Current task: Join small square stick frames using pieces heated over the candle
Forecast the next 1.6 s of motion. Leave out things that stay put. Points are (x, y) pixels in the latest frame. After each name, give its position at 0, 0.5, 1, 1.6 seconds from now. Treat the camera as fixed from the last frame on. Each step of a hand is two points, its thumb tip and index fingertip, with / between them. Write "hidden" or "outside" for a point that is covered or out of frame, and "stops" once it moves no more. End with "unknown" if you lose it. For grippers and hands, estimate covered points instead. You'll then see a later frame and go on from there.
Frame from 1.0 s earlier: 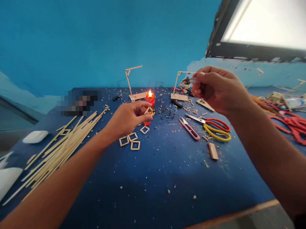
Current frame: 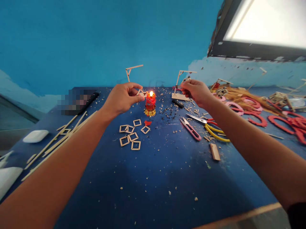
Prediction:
small square stick frame: (141, 93) (141, 116) (154, 147) (161, 150)
glue stick with blackened tip: (181, 87) (176, 107) (175, 114) hidden
left hand: (144, 99)/(143, 90) (144, 118)/(142, 109) (159, 154)/(155, 141) (166, 156)/(165, 145)
right hand: (182, 86)/(183, 88) (175, 108)/(176, 108) (179, 117)/(178, 118) (189, 132)/(187, 132)

